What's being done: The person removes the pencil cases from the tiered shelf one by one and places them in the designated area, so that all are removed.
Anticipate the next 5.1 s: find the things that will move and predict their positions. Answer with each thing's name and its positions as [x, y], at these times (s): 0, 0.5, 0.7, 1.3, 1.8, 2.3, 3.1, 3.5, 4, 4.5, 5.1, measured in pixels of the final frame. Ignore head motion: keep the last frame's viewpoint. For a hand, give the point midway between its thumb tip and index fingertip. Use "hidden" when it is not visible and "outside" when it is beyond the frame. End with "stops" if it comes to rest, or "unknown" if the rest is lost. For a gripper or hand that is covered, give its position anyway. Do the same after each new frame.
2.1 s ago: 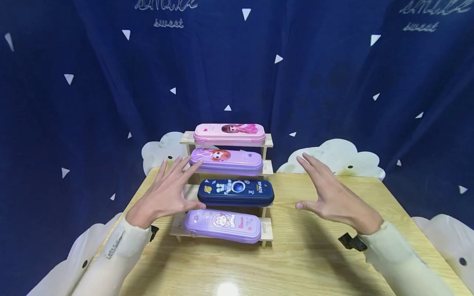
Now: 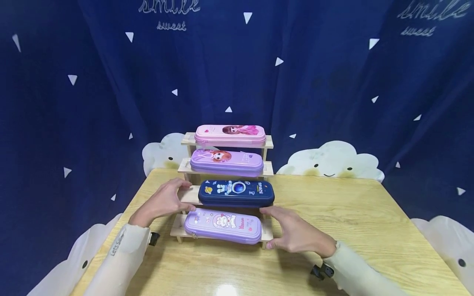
lavender bunny pencil case: [223, 224] [223, 224] [223, 224] [223, 225] [223, 225] [223, 226] [223, 229] [225, 224] [233, 211] [246, 200] [266, 177]
right hand: [264, 227] [254, 228] [251, 228] [246, 229] [242, 227] [240, 228] [242, 232] [246, 228] [255, 215] [267, 206] [286, 188]

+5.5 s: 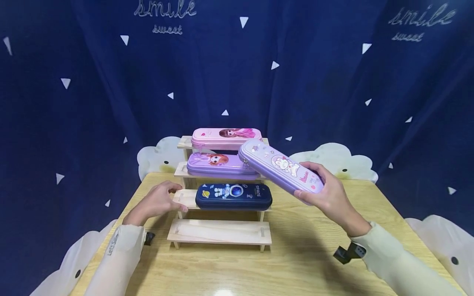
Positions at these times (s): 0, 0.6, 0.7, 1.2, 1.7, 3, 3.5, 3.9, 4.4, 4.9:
lavender bunny pencil case: [281, 167] [298, 148] [302, 148] [304, 156] [292, 172] [291, 196] [289, 202] [287, 204] [286, 203] [285, 208]
right hand: [300, 178] [318, 163] [320, 163] [321, 169] [307, 183] [301, 205] [300, 207] [295, 211] [298, 207] [313, 181]

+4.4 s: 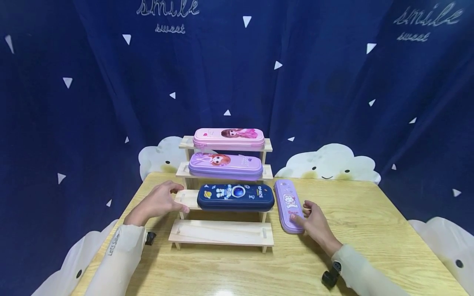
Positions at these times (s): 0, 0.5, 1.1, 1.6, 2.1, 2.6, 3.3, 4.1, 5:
right hand: [300, 208] [316, 182] [330, 148] [314, 146] [285, 162] [270, 182] [263, 191] [259, 198] [255, 200]

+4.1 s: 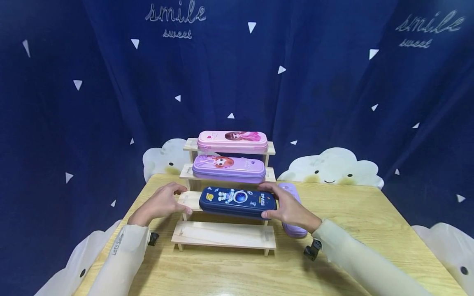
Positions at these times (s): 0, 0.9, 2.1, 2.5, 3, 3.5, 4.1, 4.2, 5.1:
navy astronaut pencil case: [238, 201] [237, 201] [242, 198] [245, 193] [256, 179] [279, 161] [304, 148] [310, 147] [337, 156]
right hand: [261, 200] [258, 202] [262, 200] [266, 195] [279, 184] [301, 169] [323, 157] [327, 157] [351, 167]

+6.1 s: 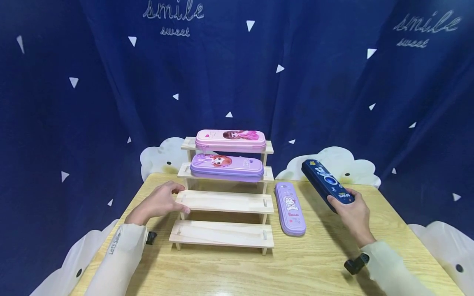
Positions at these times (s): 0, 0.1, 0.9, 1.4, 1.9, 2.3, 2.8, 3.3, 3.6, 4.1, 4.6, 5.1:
navy astronaut pencil case: [328, 183] [327, 187] [317, 201] [315, 204] [314, 206] [314, 209] [312, 209] stops
right hand: [340, 192] [339, 195] [329, 210] [326, 213] [324, 216] [322, 217] [320, 218] [321, 215] [333, 200] [353, 153] [316, 123] [269, 143]

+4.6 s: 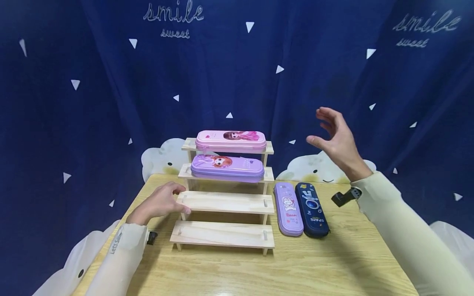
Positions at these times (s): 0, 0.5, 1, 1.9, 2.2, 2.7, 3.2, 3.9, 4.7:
purple pencil case with red-haired girl: [227, 167] [227, 167] [227, 167] [227, 169] [227, 169] [228, 171] [236, 173] [248, 175] [274, 164]
right hand: [315, 124] [269, 143] [253, 164] [246, 171] [246, 171] [246, 173] [254, 175] [267, 178] [293, 169]

